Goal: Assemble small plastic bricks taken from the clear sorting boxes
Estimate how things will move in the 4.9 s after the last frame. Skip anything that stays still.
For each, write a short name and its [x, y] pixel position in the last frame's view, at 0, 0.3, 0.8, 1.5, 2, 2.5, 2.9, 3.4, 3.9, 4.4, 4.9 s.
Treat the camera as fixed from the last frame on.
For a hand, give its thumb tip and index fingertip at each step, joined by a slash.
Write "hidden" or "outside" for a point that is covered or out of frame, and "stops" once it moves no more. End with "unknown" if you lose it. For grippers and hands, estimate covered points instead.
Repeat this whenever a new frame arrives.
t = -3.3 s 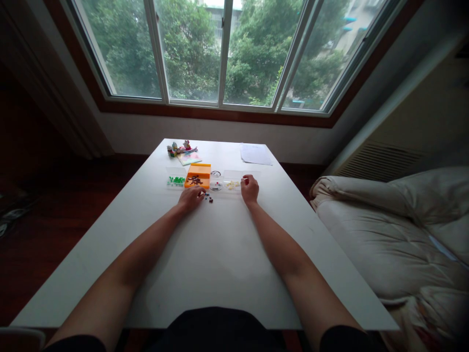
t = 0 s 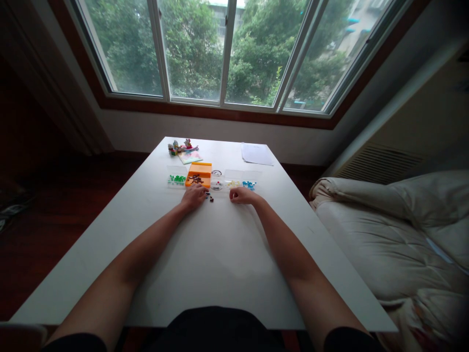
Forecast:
left hand: [205, 194]/[209, 192] [206, 195]/[209, 192] [205, 194]/[207, 194] [206, 194]/[207, 194] [206, 194]/[207, 194] [196, 190]/[200, 190] [200, 191]/[201, 191] [203, 192]/[204, 193] [207, 194]/[210, 194] [211, 198]/[214, 199] [210, 199]/[215, 200]
right hand: [234, 201]/[231, 200] [232, 193]/[231, 192] [225, 189]/[223, 186] [219, 197]/[215, 194] [221, 196]/[218, 194] [223, 196]/[221, 196] [225, 194]/[221, 190] [225, 195]/[221, 195] [242, 184]/[238, 182] [253, 182]/[249, 179] [243, 184]/[239, 182]

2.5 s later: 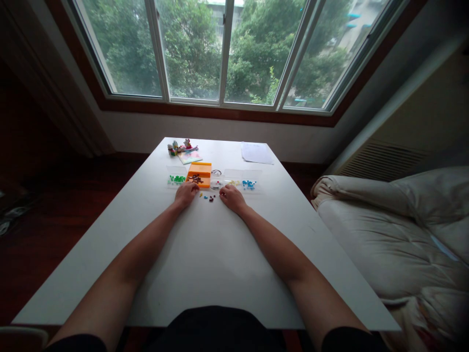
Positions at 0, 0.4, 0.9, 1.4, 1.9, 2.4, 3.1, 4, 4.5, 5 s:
left hand: [195, 190]/[199, 190] [198, 191]/[200, 191] [202, 192]/[203, 193] [206, 194]/[209, 194] [209, 198]/[212, 199] [209, 199]/[214, 200] [204, 190]/[210, 187] [194, 185]/[200, 183] [200, 193]/[202, 193] [202, 194]/[203, 193]
right hand: [222, 196]/[220, 195] [224, 194]/[220, 190] [224, 195]/[220, 195] [241, 183]/[237, 181] [252, 181]/[248, 179] [242, 184]/[238, 182] [240, 184]/[236, 182] [205, 204]/[200, 192] [215, 195]/[210, 190] [216, 195]/[211, 193]

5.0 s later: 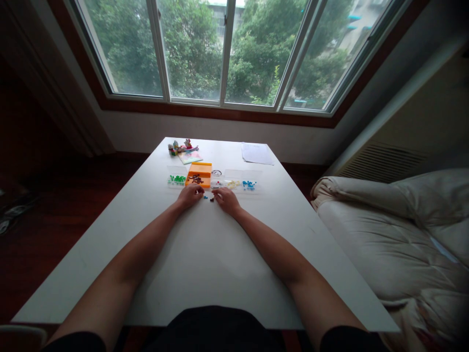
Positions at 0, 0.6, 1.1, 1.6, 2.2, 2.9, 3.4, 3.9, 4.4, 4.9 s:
left hand: [202, 194]/[204, 193] [212, 200]/[214, 201] [207, 199]/[211, 199] [207, 198]/[210, 199] [204, 195]/[207, 195] [199, 193]/[204, 192] [201, 197]/[204, 195] [200, 199]/[203, 198] [204, 201]/[204, 200] [209, 200]/[209, 201]
right hand: [216, 195]/[212, 193] [223, 193]/[219, 192] [220, 203]/[218, 203] [217, 205]/[216, 203] [228, 187]/[228, 186] [221, 193]/[217, 192] [216, 201]/[213, 199] [218, 201]/[215, 201] [223, 193]/[221, 191] [235, 182]/[234, 177]

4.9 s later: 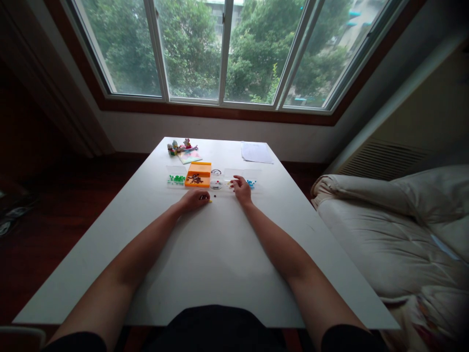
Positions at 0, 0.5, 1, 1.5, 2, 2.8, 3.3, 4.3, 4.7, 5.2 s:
left hand: [208, 200]/[209, 201] [203, 194]/[205, 193] [206, 196]/[207, 196] [213, 205]/[218, 202] [211, 206]/[218, 199] [209, 196]/[214, 189] [196, 187]/[201, 180] [202, 192]/[206, 191] [206, 196]/[211, 197] [206, 196]/[210, 198]
right hand: [235, 182]/[234, 177] [218, 197]/[214, 195] [219, 197]/[214, 197] [224, 191]/[220, 191] [224, 192]/[220, 191] [224, 192]/[220, 191] [212, 200]/[208, 197] [214, 200]/[213, 201] [229, 186]/[227, 186] [252, 178]/[250, 177]

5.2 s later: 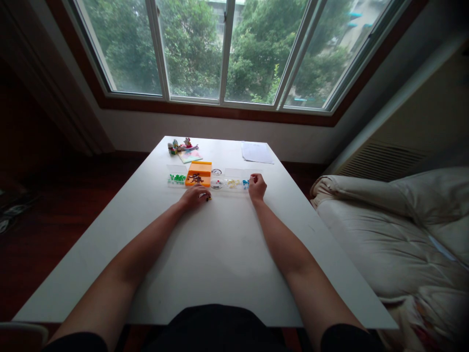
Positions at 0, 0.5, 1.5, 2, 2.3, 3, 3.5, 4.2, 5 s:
left hand: [207, 196]/[211, 197] [207, 197]/[211, 198] [208, 194]/[214, 195] [195, 184]/[201, 181] [196, 186]/[200, 179] [204, 193]/[207, 192] [204, 194]/[207, 194] [202, 193]/[204, 191] [208, 200]/[210, 199]
right hand: [253, 178]/[251, 177] [244, 179]/[242, 178] [235, 184]/[233, 183] [230, 187]/[227, 186] [215, 200]/[212, 198] [218, 195]/[216, 196] [241, 179]/[239, 178] [236, 184]/[233, 182] [220, 198]/[217, 196]

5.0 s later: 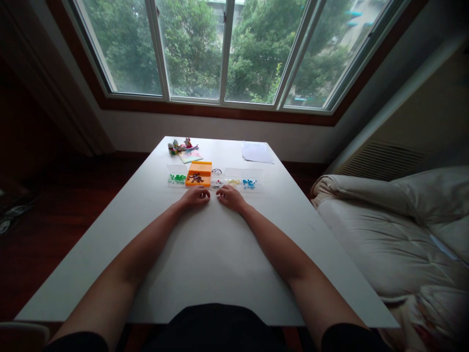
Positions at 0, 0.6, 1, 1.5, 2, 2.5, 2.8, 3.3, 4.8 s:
small brown brick: [207, 198] [206, 197] [205, 195] [204, 193] [225, 212] [225, 212] [229, 213] hidden hidden
left hand: [208, 200]/[210, 199] [207, 199]/[209, 198] [205, 197]/[207, 195] [204, 195]/[207, 193] [203, 194]/[207, 193] [225, 215]/[229, 210] [226, 215]/[230, 216] [208, 194]/[211, 193] [191, 185]/[189, 176]
right hand: [220, 198]/[217, 196] [227, 191]/[225, 190] [250, 179]/[249, 177] [257, 179]/[253, 176] [248, 180]/[244, 177] [244, 181]/[240, 179] [243, 182]/[239, 180] [239, 184]/[234, 182] [238, 186]/[242, 178]

